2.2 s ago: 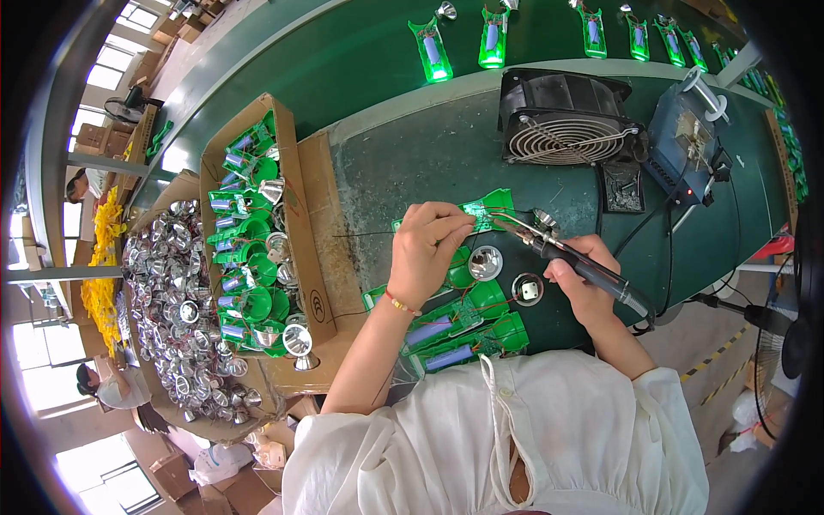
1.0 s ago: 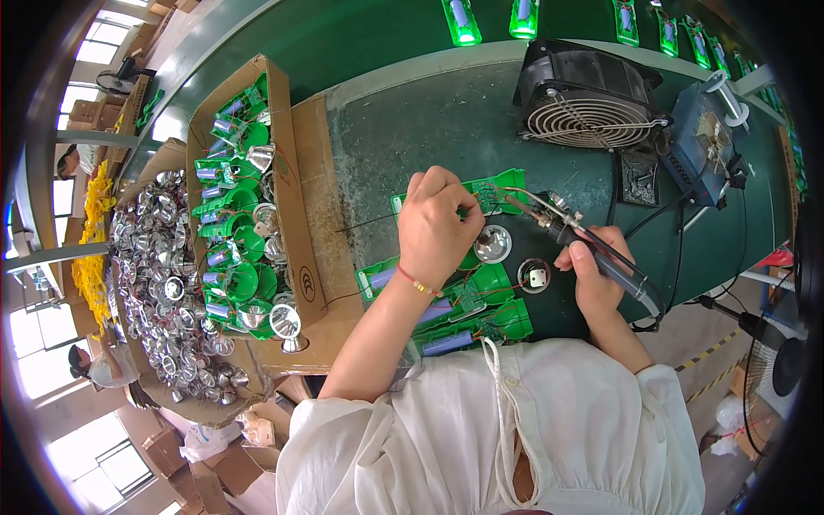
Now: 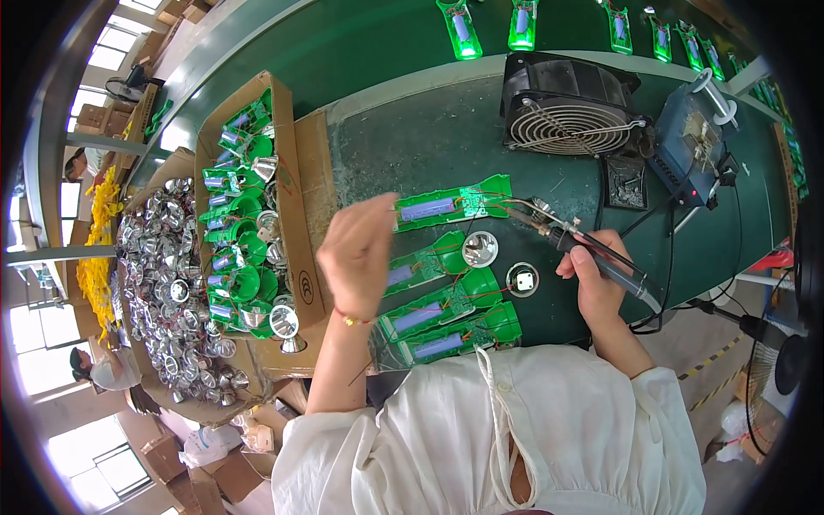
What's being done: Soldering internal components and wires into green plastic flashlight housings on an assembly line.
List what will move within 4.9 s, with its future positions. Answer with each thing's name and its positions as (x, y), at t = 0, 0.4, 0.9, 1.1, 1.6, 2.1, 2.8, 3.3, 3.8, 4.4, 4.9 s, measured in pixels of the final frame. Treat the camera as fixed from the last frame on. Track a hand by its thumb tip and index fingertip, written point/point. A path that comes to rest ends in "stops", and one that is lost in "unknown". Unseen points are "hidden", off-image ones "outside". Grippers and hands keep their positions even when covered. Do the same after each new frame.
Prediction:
soldering iron: (586, 252) (577, 255) (572, 254) (571, 252) (574, 255) (578, 242) (583, 248) (605, 241) (610, 257) (602, 270) (576, 280)
green flashlight housing with battery and reflector: (453, 205) (464, 202) (464, 202) (462, 201) (464, 200) (461, 200) (461, 200) (459, 202) (347, 63) (347, 81) (347, 81)
green flashlight housing with battery and reflector: (420, 267) (420, 267) (420, 267) (420, 267) (420, 267) (420, 267) (420, 267) (420, 267) (420, 267) (439, 228) (449, 223)
left hand: (390, 212)/(389, 201) (459, 218)/(459, 212) (457, 219)/(458, 217) (458, 217)/(458, 216) (458, 216)/(457, 215) (460, 218)/(458, 219) (459, 218)/(457, 218) (411, 220)/(417, 186) (354, 97)/(323, 79) (421, 251)/(422, 214) (450, 229)/(445, 222)
right hand: (575, 246)/(579, 240) (560, 247)/(564, 242) (555, 242)/(558, 239) (553, 241)/(557, 238) (558, 246)/(561, 241) (555, 232)/(559, 228) (563, 238)/(567, 233) (596, 231)/(597, 226) (601, 246)/(602, 245) (594, 262)/(596, 257) (562, 268)/(564, 261)

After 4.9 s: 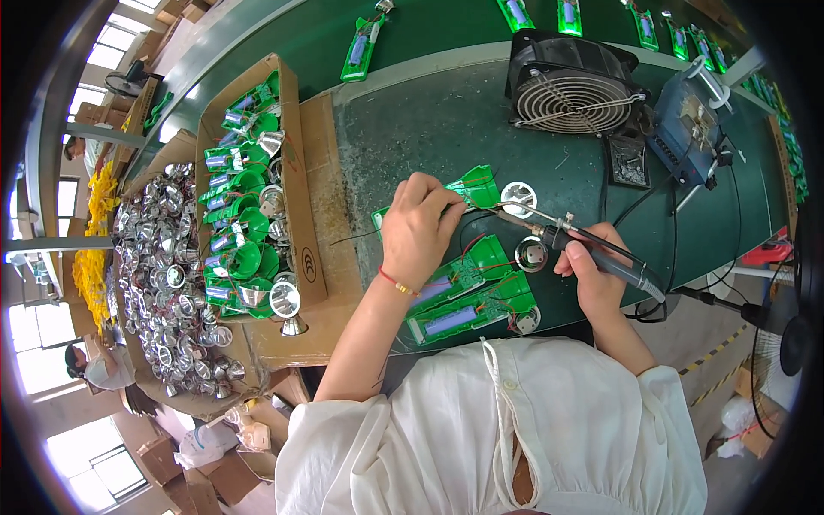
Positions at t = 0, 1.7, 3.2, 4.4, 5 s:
soldering iron: (586, 251) (573, 241) (565, 238) (569, 230) (592, 225)
left hand: (457, 204)/(453, 197) (445, 206)/(438, 203) (447, 209)/(447, 204) unknown
right hand: (572, 240)/(573, 234) (554, 232)/(558, 226) (544, 229)/(550, 222) (548, 223)/(552, 218) (580, 218)/(581, 211)

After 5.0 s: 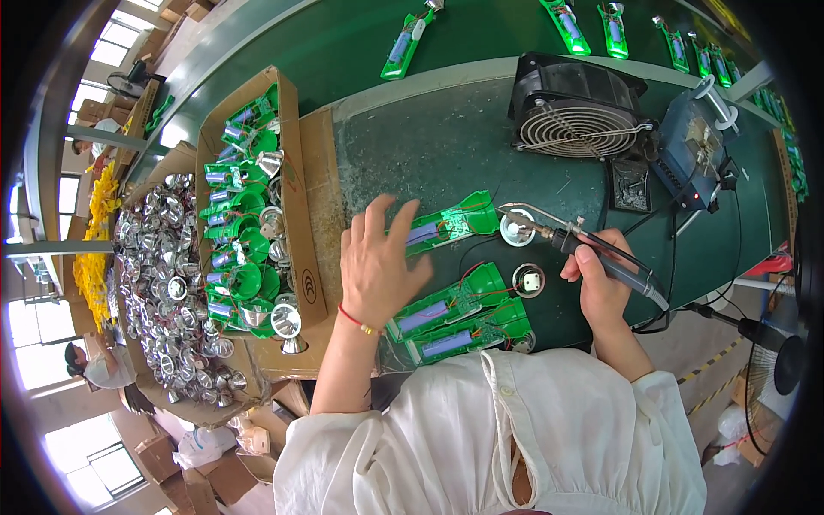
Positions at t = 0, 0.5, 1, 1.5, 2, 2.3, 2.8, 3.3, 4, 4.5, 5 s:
soldering iron: (591, 255) (597, 259) (594, 268) (607, 279) (582, 281) (578, 277) (562, 283) (549, 281) (570, 280) (587, 278) (656, 273)
green flashlight housing with battery and reflector: (444, 228) (337, 63) (363, 60) stops
green flashlight housing with battery and reflector: (447, 304) (447, 304) (457, 306) (452, 222) (452, 221) (457, 219) (444, 243) (444, 243) (445, 242) (450, 239) (430, 244)
left hand: (416, 253)/(411, 217) (348, 87)/(320, 77) (428, 313)/(434, 277) (425, 242)/(432, 206) (431, 228)/(432, 217) (448, 222)/(448, 212) (439, 253)/(437, 249) (437, 251)/(435, 249) (436, 250)/(435, 248) (435, 249)/(434, 247) (415, 250)/(409, 238)
right hand: (579, 248)/(581, 239) (584, 249)/(587, 245) (580, 259)/(583, 253) (591, 269)/(595, 262) (567, 271)/(571, 265) (562, 269)/(566, 262) (544, 274)/(549, 267) (528, 273)/(533, 267) (551, 270)/(555, 266) (573, 267)/(575, 262) (651, 259)/(658, 254)

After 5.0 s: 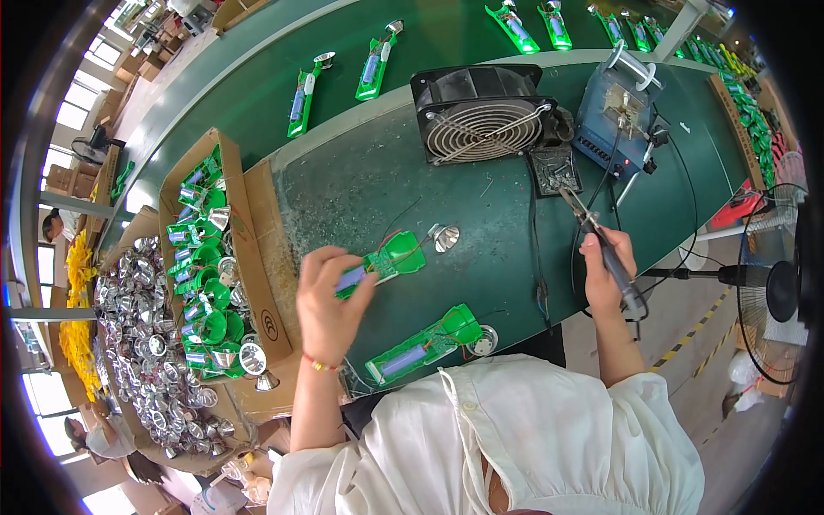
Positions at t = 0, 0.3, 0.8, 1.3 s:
soldering iron: (603, 247) (604, 242) (558, 269) (500, 287)
left hand: (357, 275)/(349, 265) (314, 327)/(311, 301) (346, 286)/(348, 268) (377, 276)/(374, 272)
right hand: (593, 235)/(600, 228) (591, 229)/(598, 223) (541, 264)/(551, 256) (475, 289)/(485, 280)

